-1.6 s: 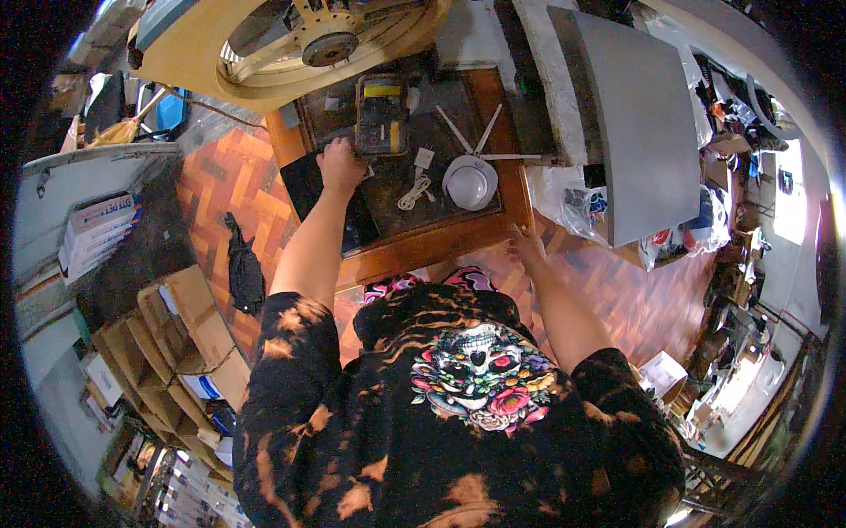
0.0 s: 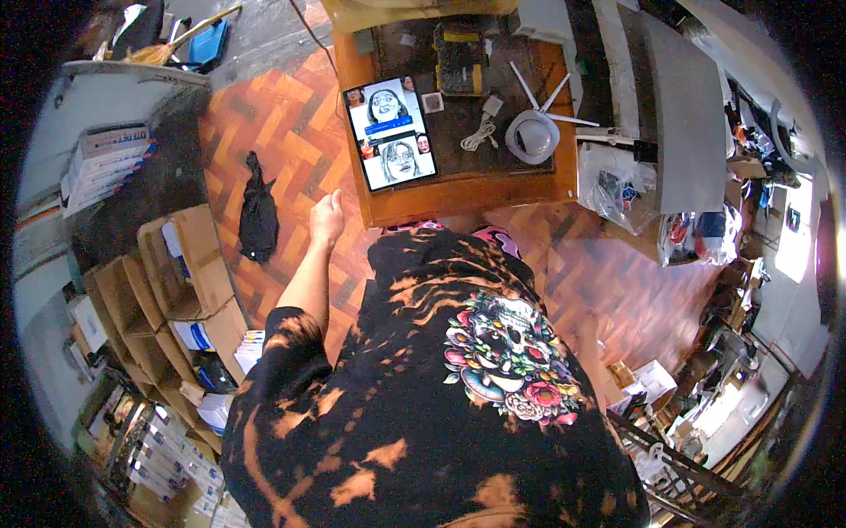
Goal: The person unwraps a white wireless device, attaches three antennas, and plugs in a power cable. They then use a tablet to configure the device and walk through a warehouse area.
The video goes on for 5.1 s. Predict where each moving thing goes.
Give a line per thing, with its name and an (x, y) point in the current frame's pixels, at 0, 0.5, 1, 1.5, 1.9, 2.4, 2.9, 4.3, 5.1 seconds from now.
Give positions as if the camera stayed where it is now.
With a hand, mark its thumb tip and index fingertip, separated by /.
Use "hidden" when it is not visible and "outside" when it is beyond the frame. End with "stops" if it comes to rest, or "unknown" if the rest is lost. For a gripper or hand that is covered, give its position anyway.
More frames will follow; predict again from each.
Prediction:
left hand: (338, 193)/(336, 202) (377, 186)/(373, 183) (395, 182)/(388, 180) (373, 166)/(369, 164) (374, 164)/(367, 163) (379, 132)/(369, 132) (350, 180)/(348, 182) (432, 157)/(425, 154) (393, 112)/(387, 106)
right hand: (580, 308)/(580, 308) (567, 282)/(564, 282) (550, 313)/(549, 313) (555, 301)/(551, 297) (560, 283)/(557, 282) (563, 285)/(559, 284) (564, 284)/(557, 287) (557, 286)/(554, 289) (555, 288)/(553, 287)

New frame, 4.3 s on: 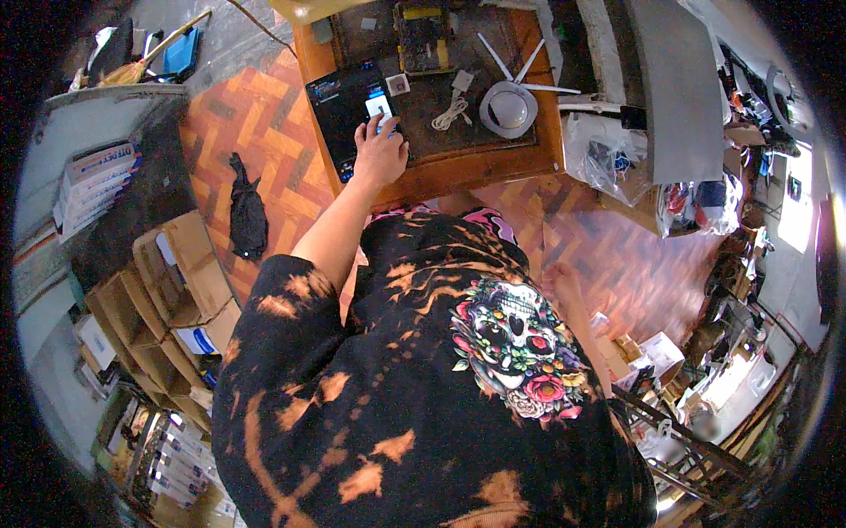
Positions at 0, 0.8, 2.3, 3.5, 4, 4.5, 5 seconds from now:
yellow and black tool case with clear lid: (423, 37) (423, 37) (420, 24) (684, 129) (686, 133) (688, 145) (696, 151)
left hand: (404, 145)/(398, 143) (361, 102)/(354, 98) (438, 60)/(390, 26) (673, 165)/(682, 113) (678, 165)/(680, 109) (657, 98)/(652, 73) (653, 91)/(655, 64)
right hand: (551, 269)/(548, 272) (549, 271)/(547, 270) (567, 217)/(568, 214) (668, 150)/(675, 148) (675, 144)/(682, 140) (659, 177)/(686, 152) (713, 160)/(709, 149)

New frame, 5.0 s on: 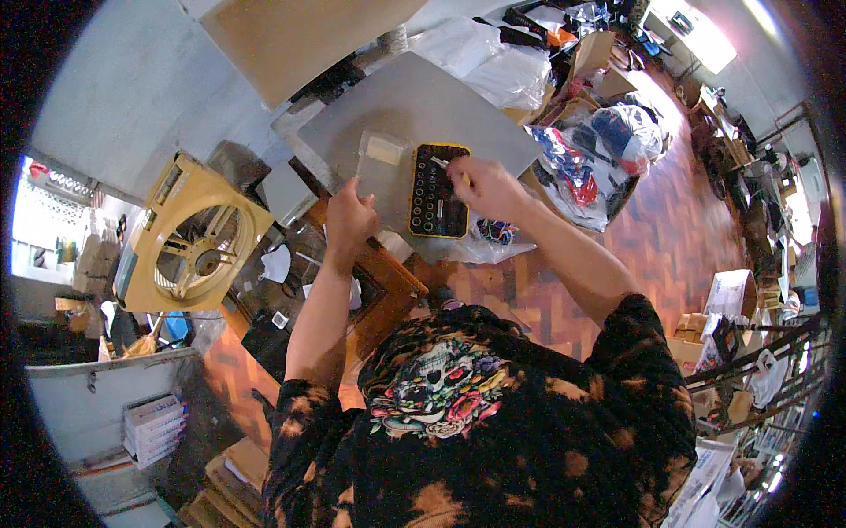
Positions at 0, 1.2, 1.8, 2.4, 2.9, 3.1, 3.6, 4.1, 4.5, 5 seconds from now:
black and yellow ratchet screwdriver: (453, 185) hidden hidden (453, 188) (534, 239) (616, 156) (666, 60) (676, 19) (641, 138) (561, 258)
left hand: (370, 198)/(356, 176) (451, 165)/(450, 162) (450, 162)/(443, 162) (429, 152)/(428, 153) (471, 259)/(476, 262) (473, 295)/(476, 297) (460, 310)/(465, 311) (412, 274)/(414, 278) (534, 178)/(540, 163) (510, 234)/(528, 237)
right hand: (449, 181)/(453, 170) (445, 223)/(442, 215) (436, 222)/(433, 210) (450, 207)/(448, 187) (544, 175)/(538, 170) (648, 108)/(653, 92) (683, 24)/(686, 28) outside (644, 81)/(628, 75) outside

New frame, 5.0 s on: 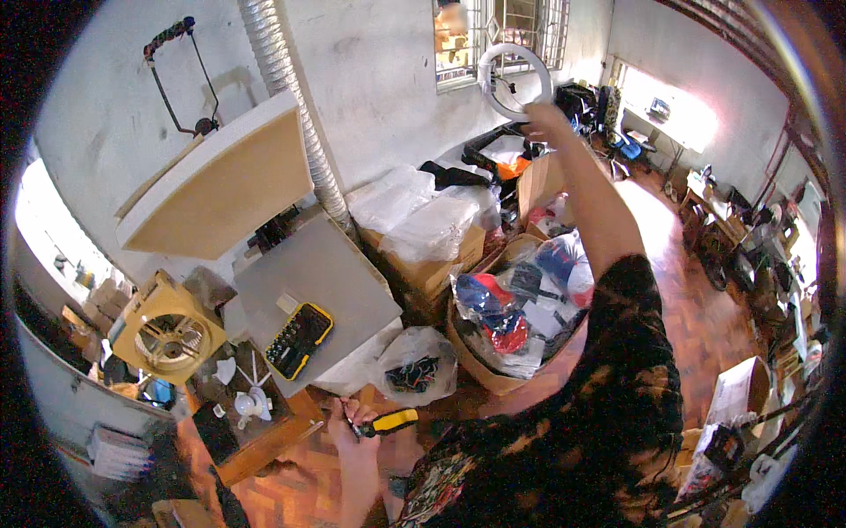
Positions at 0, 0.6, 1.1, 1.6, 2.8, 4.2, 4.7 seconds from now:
black and yellow ratchet screwdriver: (383, 424) (371, 461) outside hidden hidden hidden hidden
left hand: (332, 397)/(341, 402) (308, 456)/(319, 457) outside unknown
right hand: (516, 110)/(525, 108) (370, 454)/(322, 431) outside unknown

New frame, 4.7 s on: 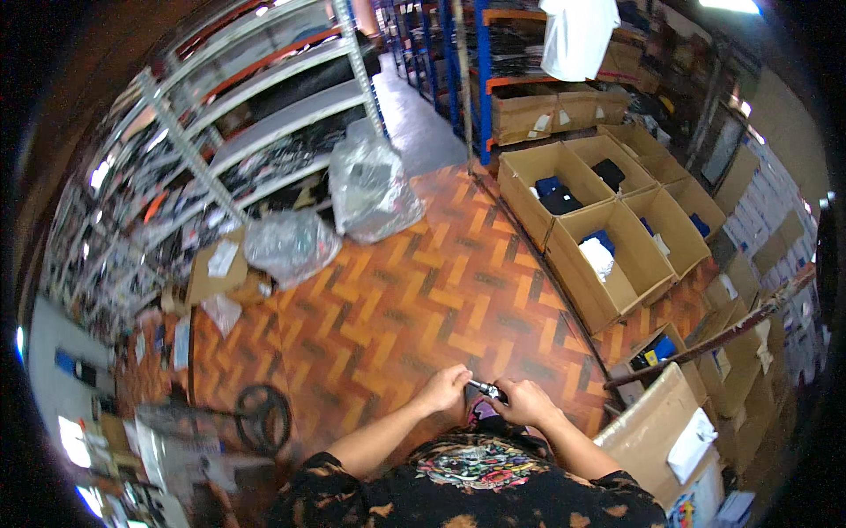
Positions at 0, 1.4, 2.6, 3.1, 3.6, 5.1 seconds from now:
black and yellow ratchet screwdriver: (494, 392) (440, 72) (387, 45) (381, 40) (371, 37) (369, 28)
left hand: (469, 374)/(463, 381) (439, 63)/(436, 68) (382, 43)/(384, 45) (377, 39)/(379, 40) (365, 35)/(367, 36) (367, 27)/(368, 27)
right hand: (491, 401)/(497, 390) (441, 67)/(435, 70) (385, 44)/(386, 46) (379, 38)/(378, 40) (367, 36)/(368, 38) (368, 27)/(368, 28)

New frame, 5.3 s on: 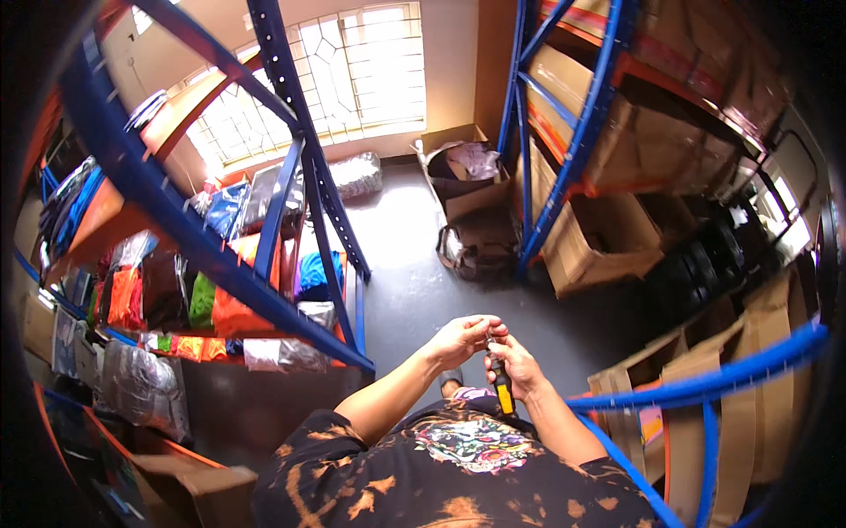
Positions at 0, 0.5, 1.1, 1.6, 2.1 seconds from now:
black and yellow ratchet screwdriver: (501, 381) (436, 167) (406, 109) (318, 112) (240, 134)
left hand: (486, 321)/(498, 321) (425, 154)/(425, 163) (388, 100)/(393, 105) (297, 117)/(305, 117) (223, 145)/(226, 144)
right hand: (493, 343)/(490, 338) (427, 163)/(430, 168) (394, 102)/(392, 109) (305, 112)/(304, 116) (229, 137)/(229, 141)

